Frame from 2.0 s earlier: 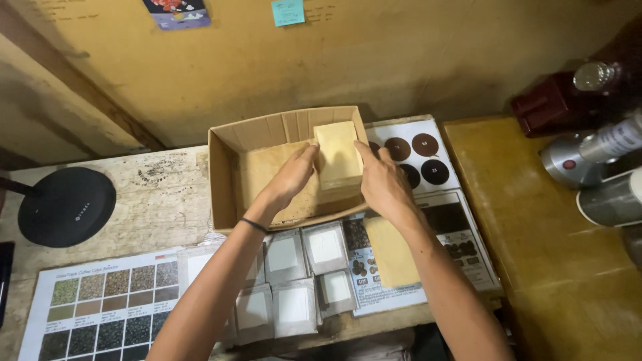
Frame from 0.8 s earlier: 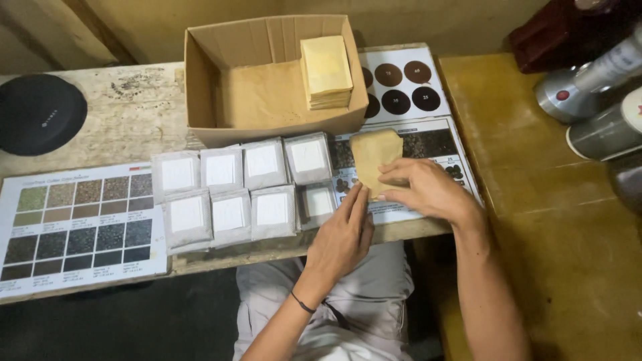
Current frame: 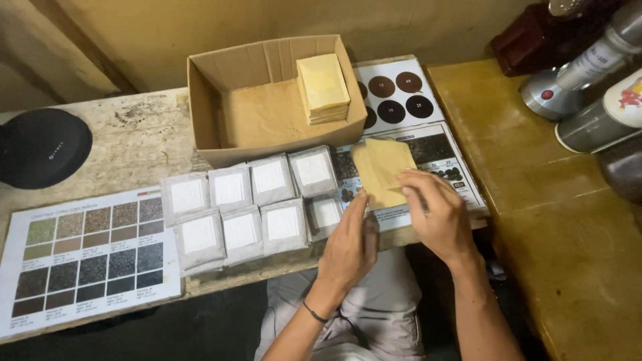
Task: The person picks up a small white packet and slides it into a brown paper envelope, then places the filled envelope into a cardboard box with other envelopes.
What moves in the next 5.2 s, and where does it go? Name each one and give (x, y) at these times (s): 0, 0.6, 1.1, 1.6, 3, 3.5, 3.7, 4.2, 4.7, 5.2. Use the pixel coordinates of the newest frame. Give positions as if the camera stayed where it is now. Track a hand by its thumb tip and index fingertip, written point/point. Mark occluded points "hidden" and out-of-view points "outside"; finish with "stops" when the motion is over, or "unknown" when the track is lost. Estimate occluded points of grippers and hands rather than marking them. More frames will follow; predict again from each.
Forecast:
brown paper envelope: (387, 171) (303, 181) (306, 186) (299, 196) (272, 195) (276, 188) (278, 184) (274, 181) (277, 181) (280, 182)
small white packet: (325, 215) (325, 215) hidden hidden (325, 216) (336, 223) (350, 223) (336, 224) (329, 228) (329, 229)
left hand: (368, 223)/(366, 192) (290, 150)/(287, 141) (289, 156)/(292, 144) (283, 168)/(276, 160) (253, 179)/(247, 156) (257, 173)/(249, 149) (259, 167)/(248, 143) (257, 164)/(241, 137) (260, 165)/(244, 138) (261, 163)/(254, 136)
right hand: (404, 187)/(397, 184) (328, 197)/(314, 193) (346, 191)/(346, 214) (311, 230)/(307, 224) (313, 230)/(337, 212) (329, 226)/(334, 215) (348, 217)/(344, 210) (330, 219)/(327, 212) (321, 222)/(316, 214) (322, 219)/(316, 214)

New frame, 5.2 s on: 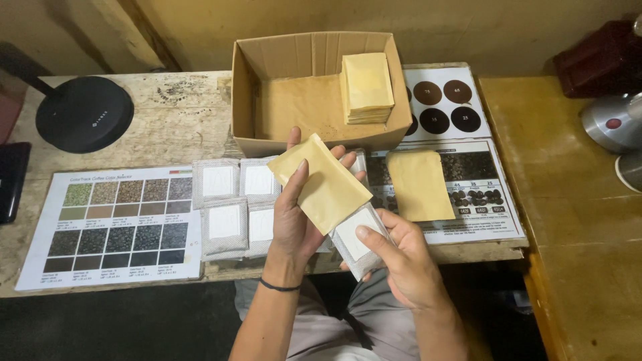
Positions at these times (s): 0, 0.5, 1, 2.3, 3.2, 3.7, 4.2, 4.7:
brown paper envelope: (320, 183) (321, 186) (323, 188) (309, 175) (321, 182) stops
small white packet: (361, 239) (355, 242) (352, 246) (351, 221) (342, 224) (339, 226) (337, 223) hidden
left hand: (305, 163)/(299, 132) (310, 165)/(304, 129) (313, 169)/(309, 134) (335, 171)/(329, 151) (306, 161)/(303, 129) (311, 164)/(310, 137) (310, 162)/(313, 141) (312, 164)/(319, 137)
right hand: (359, 229)/(350, 221) (350, 235)/(339, 227) (349, 238)/(344, 240) (352, 209)/(342, 200) (364, 230)/(349, 223) (356, 222)/(351, 219) (352, 221)/(345, 215) (356, 218)/(341, 217)

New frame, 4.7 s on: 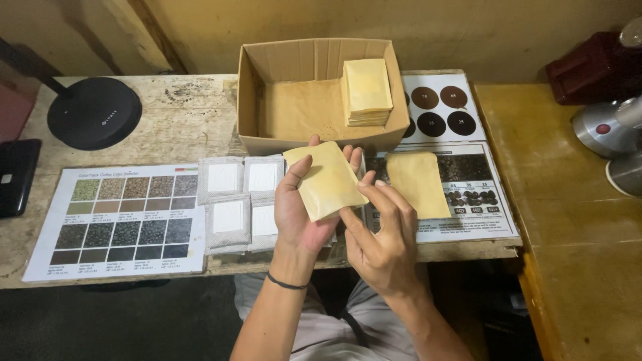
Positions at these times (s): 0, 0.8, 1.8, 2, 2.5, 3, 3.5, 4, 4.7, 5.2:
brown paper envelope: (325, 180) (351, 169) (338, 176) (340, 180) (343, 174) (353, 103) (369, 80) stops
left hand: (313, 160)/(319, 135) (359, 205)/(354, 209) (354, 216)/(344, 225) (354, 220)/(345, 228) (354, 182)/(350, 180) (346, 114)/(335, 119) (363, 84)/(350, 88) (362, 83)/(344, 68) (359, 74)/(355, 73) (394, 168)/(406, 155)
right hand: (354, 210)/(340, 208) (366, 201)/(370, 209) (361, 210)/(365, 222) (364, 207)/(368, 217) (350, 187)/(358, 198) (375, 103)/(378, 108) (392, 80)/(397, 70) (387, 86)/(379, 72) (394, 79)/(391, 68) (436, 203)/(414, 183)

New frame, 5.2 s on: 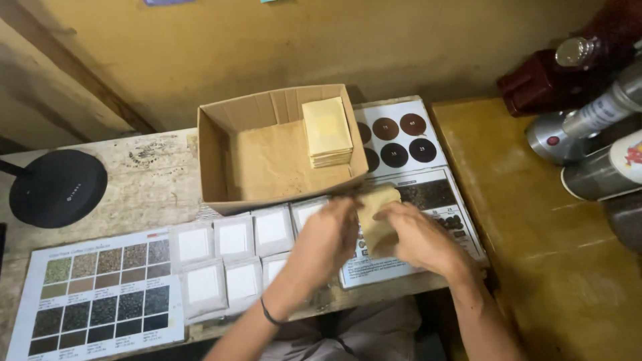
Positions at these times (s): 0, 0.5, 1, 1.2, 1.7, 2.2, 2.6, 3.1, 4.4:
brown paper envelope: (381, 218) (380, 218) (379, 218) (379, 221) (382, 234) (368, 230) (343, 239) (346, 251) (319, 236)
left hand: (354, 224)/(363, 210) (366, 273)/(370, 252) (370, 275)/(370, 249) (370, 272)/(370, 251) (366, 275)/(342, 241) (302, 265)/(301, 261) (362, 292)/(349, 266) (352, 287)/(349, 276) (342, 278)/(338, 281)
right hand: (399, 249)/(377, 229) (386, 265)/(381, 235) (385, 261)/(378, 238) (388, 254)/(381, 241) (420, 241)/(408, 242) (397, 240)/(397, 251) (359, 280)/(347, 268) (356, 282)/(348, 272) (354, 275)/(347, 268)

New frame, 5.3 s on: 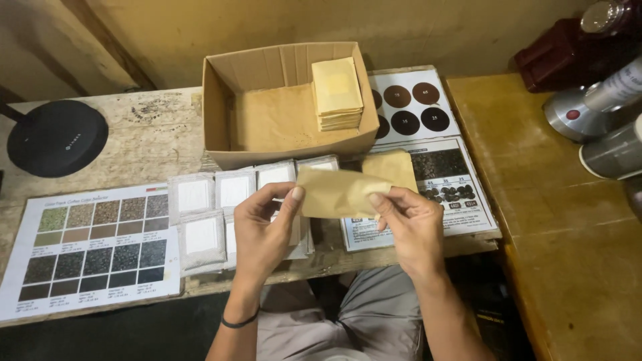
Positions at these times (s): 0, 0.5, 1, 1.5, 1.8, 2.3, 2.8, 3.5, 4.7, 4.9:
brown paper envelope: (343, 194) (337, 198) (339, 192) (292, 189) (289, 187) (263, 185) (264, 188) (261, 184) (284, 175) (286, 175)
small white packet: (319, 165) (319, 165) (319, 165) (319, 165) (319, 165) (319, 165) (321, 180) (329, 178) (332, 222) (332, 223)
left hand: (300, 190)/(302, 189) (292, 182)/(298, 184) (292, 192)/(297, 189) (267, 160)/(281, 148) (281, 162)/(298, 155) (248, 166)/(252, 150) (256, 173)/(245, 149) (249, 170)/(240, 147) (278, 162)/(260, 133) (278, 162)/(260, 134)
right hand: (373, 198)/(372, 195) (374, 199)/(372, 199) (373, 208)/(371, 204) (297, 232)/(293, 221) (266, 256)/(284, 221) (349, 203)/(344, 192) (315, 199)/(336, 177) (328, 180)/(336, 172) (336, 215)/(332, 205) (334, 216)/(329, 207)

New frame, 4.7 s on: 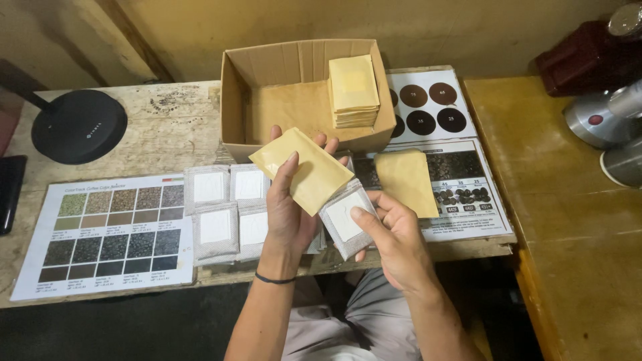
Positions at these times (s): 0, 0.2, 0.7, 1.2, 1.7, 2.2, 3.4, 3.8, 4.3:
brown paper envelope: (302, 169) (303, 169) (305, 171) (307, 173) (306, 174) (309, 177) (314, 176) (307, 172) (312, 173)
small white packet: (348, 218) (348, 219) (347, 220) (344, 220) (340, 219) (338, 222) (341, 220) (331, 215) (327, 216)
left hand: (297, 156)/(279, 127) (297, 156)/(279, 128) (300, 157)/(282, 127) (306, 160)/(289, 124) (305, 159)/(291, 127) (311, 167)/(295, 127) (294, 158)/(312, 142) (282, 159)/(297, 132) (286, 158)/(297, 127)
right hand: (352, 211)/(348, 201) (350, 211)/(345, 203) (345, 211)/(340, 206) (345, 211)/(340, 209) (343, 212)/(340, 209) (340, 213)/(339, 208) (336, 209)/(332, 201) (345, 223)/(336, 222) (342, 209)/(330, 208)

